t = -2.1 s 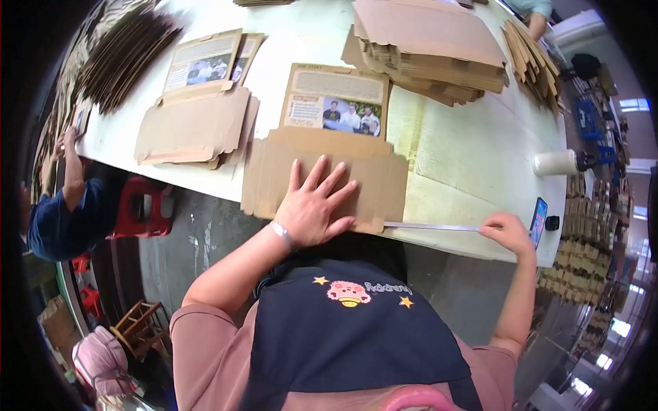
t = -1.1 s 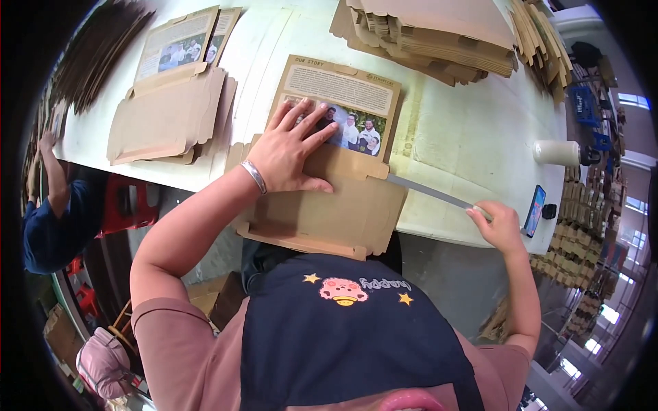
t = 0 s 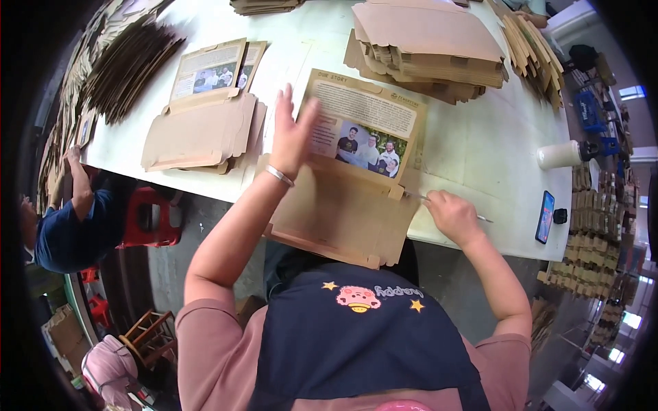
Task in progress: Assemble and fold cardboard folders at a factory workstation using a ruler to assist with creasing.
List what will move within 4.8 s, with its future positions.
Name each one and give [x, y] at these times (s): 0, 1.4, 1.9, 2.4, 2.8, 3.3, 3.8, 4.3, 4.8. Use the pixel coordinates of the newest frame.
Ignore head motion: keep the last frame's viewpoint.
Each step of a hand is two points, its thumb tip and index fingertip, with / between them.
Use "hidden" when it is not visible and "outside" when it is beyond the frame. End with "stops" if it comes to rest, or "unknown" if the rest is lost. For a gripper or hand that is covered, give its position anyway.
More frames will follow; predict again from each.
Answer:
long metal ruler: [416, 196] [431, 199] [426, 158] [425, 169] [426, 169] [428, 169] [437, 161] [442, 158] [459, 205]
printed brown cardboard folder: [350, 175] [365, 173] [196, 78] [190, 108] [225, 93] [195, 104] stops
printed brown cardboard folder: [427, 21] [427, 21] [427, 21] [427, 21] [427, 21] [432, 17] [366, 81] [335, 136] [330, 135]
left hand: [312, 100]/[292, 87] [357, 273]/[377, 265] [195, 141]/[208, 111] [196, 137]/[184, 91] [225, 115]/[233, 75] [418, 52]/[421, 33] [300, 170]/[341, 149] [322, 228]/[343, 202] [349, 178]/[354, 144]
right hand: [429, 204]/[433, 201] [444, 202]/[448, 205] [452, 178]/[454, 182] [449, 186]/[450, 188] [444, 187]/[448, 189] [437, 180]/[442, 185] [444, 173]/[446, 178] [456, 180]/[458, 180] [499, 211]/[503, 212]

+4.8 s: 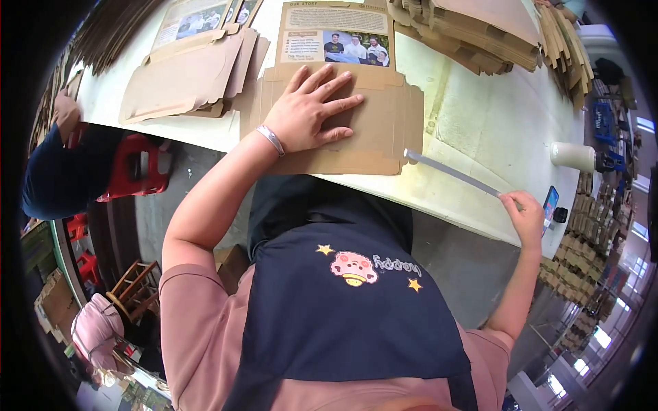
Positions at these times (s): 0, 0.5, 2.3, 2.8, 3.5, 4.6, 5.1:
long metal ruler: [465, 179] [421, 173] [467, 183] [454, 171] [421, 158] [417, 146] [415, 148]
printed brown cardboard folder: [335, 82] hidden [347, 131] [347, 131] [349, 134] [330, 164] [332, 166]
right hand: [505, 195]/[509, 196] [440, 175]/[447, 168] [509, 221]/[510, 209] [496, 207]/[498, 199] [442, 167]/[448, 176] [429, 156]/[439, 149] [425, 156]/[436, 146]

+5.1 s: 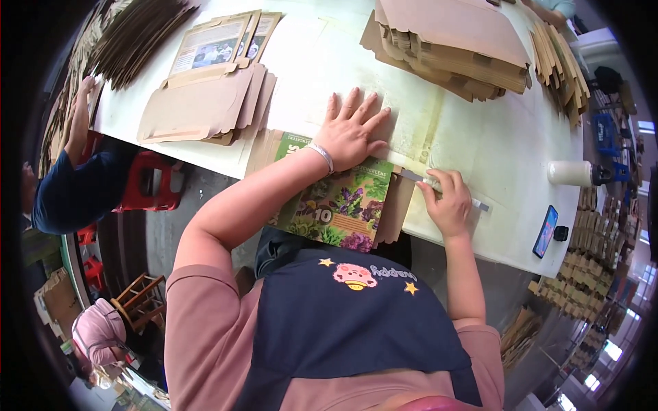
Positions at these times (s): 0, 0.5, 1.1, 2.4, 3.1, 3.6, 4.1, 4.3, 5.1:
long metal ruler: [411, 176] [433, 176] [412, 136] [425, 162] [419, 159] [420, 161] [439, 168] [442, 164] [461, 223]
printed brown cardboard folder: [334, 193] [353, 174] [212, 46] [201, 77] stops
printed brown cardboard folder: [452, 18] [452, 18] [452, 18] [452, 18] outside [454, 2] [349, 137] [335, 144] [348, 132]
left hand: [384, 143]/[387, 107] [326, 136]/[335, 114] [209, 109]/[224, 84] [443, 91]/[488, 77] [427, 59]/[458, 59] [425, 40]/[431, 26] [304, 218]/[335, 199] [302, 226]/[328, 205] [352, 165]/[369, 140]
right hand: [421, 184]/[431, 174] [442, 184]/[447, 184] [434, 172]/[438, 169] [437, 186]/[443, 184] [433, 184]/[440, 183] [432, 185]/[438, 185] [443, 182]/[449, 176] [447, 185]/[454, 177] [501, 240]/[506, 240]

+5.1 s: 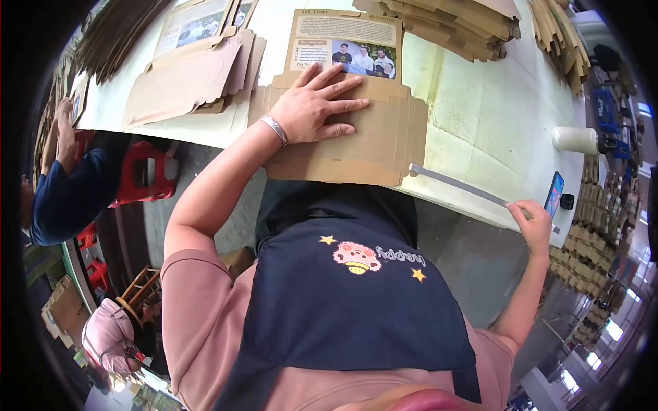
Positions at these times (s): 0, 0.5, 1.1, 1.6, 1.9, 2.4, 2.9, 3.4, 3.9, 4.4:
long metal ruler: [468, 188] [443, 188] [422, 185] [421, 169] [454, 184] [469, 175] [448, 156] [418, 136] [420, 144] [423, 145]
printed brown cardboard folder: [344, 92] [342, 94] [338, 95] [331, 90] [333, 88] [343, 127] [335, 125] [333, 121] [335, 128] [336, 129]
left hand: [351, 128]/[367, 102] [355, 133]/[368, 102] [374, 174]/[366, 133] [379, 146]/[371, 101] [376, 165]/[369, 123] [351, 150]/[353, 86] [342, 152]/[355, 91] [342, 149]/[353, 88] [342, 149]/[356, 91] [250, 38]/[268, 54]
right hand: [509, 205]/[514, 205] [475, 191]/[478, 189] [437, 189]/[450, 183] [436, 166]/[445, 180] [497, 192]/[499, 195] [508, 207]/[513, 200] [490, 178]/[495, 180] [439, 145]/[449, 147] [434, 161]/[438, 159] [436, 154]/[440, 150]

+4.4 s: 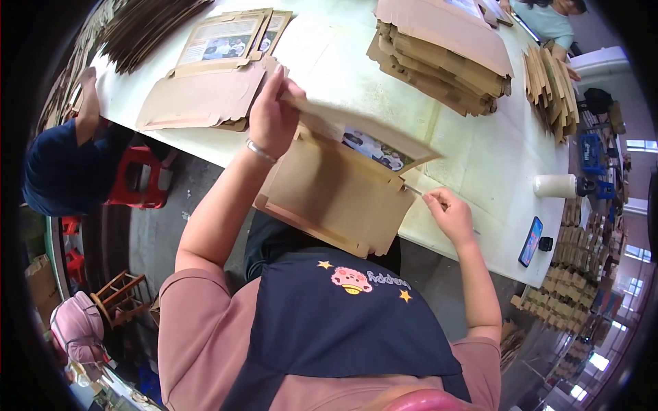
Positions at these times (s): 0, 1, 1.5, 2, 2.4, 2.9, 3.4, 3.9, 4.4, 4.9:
long metal ruler: [413, 190] [408, 186] [411, 184] [433, 178] [423, 163] [429, 168] [426, 169] [425, 169] [444, 169] [450, 221]
printed brown cardboard folder: [344, 170] [333, 197] [335, 191] [371, 130] [230, 42] [210, 75] stops
printed brown cardboard folder: [450, 18] [450, 18] [450, 18] [450, 18] [450, 18] [450, 18] [450, 18] [499, 37] [351, 149] [363, 134]
left hand: [276, 70]/[290, 90] [391, 154]/[392, 120] [388, 159]/[402, 130] [340, 205]/[373, 192] [220, 98]/[243, 75] [219, 103]/[208, 54] [319, 66]/[333, 31] [419, 72]/[437, 64] [314, 234]/[339, 222] [360, 174]/[377, 143]
right hand: [424, 199]/[429, 196] [419, 196]/[429, 191] [422, 193]/[431, 192] [442, 186]/[442, 192] [446, 186]/[447, 189] [448, 190]/[450, 192] [444, 189]/[445, 194] [441, 189]/[443, 191] [454, 189]/[456, 189] [488, 238]/[491, 237]

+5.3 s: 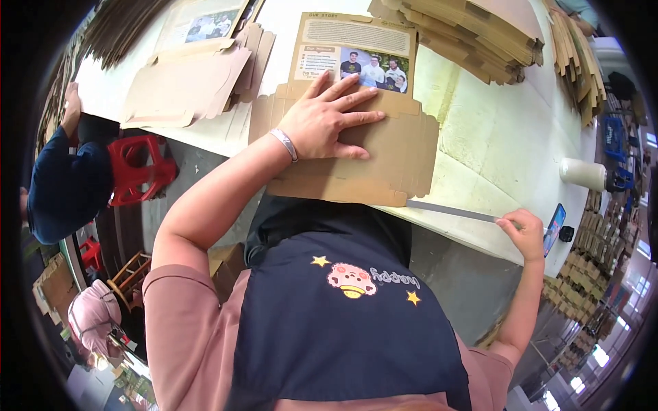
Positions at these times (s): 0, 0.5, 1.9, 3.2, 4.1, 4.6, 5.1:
long metal ruler: [452, 212] [420, 201] [490, 217] [437, 166] [429, 175] [426, 164] [422, 162]
printed brown cardboard folder: [350, 103] [351, 105] [348, 128] [356, 143] [361, 143] [334, 179] [336, 181]
left hand: [365, 154]/[383, 112] [369, 151]/[386, 109] [366, 205]/[379, 169] [349, 168]/[369, 104] [352, 82]/[336, 41] [322, 105]/[311, 136] [406, 127]/[402, 102]
right hand: [502, 218]/[506, 218] [431, 204]/[442, 197] [524, 248]/[528, 245] [461, 181]/[464, 173] [442, 187]/[446, 183] [436, 173]/[456, 162] [429, 170]/[448, 157]

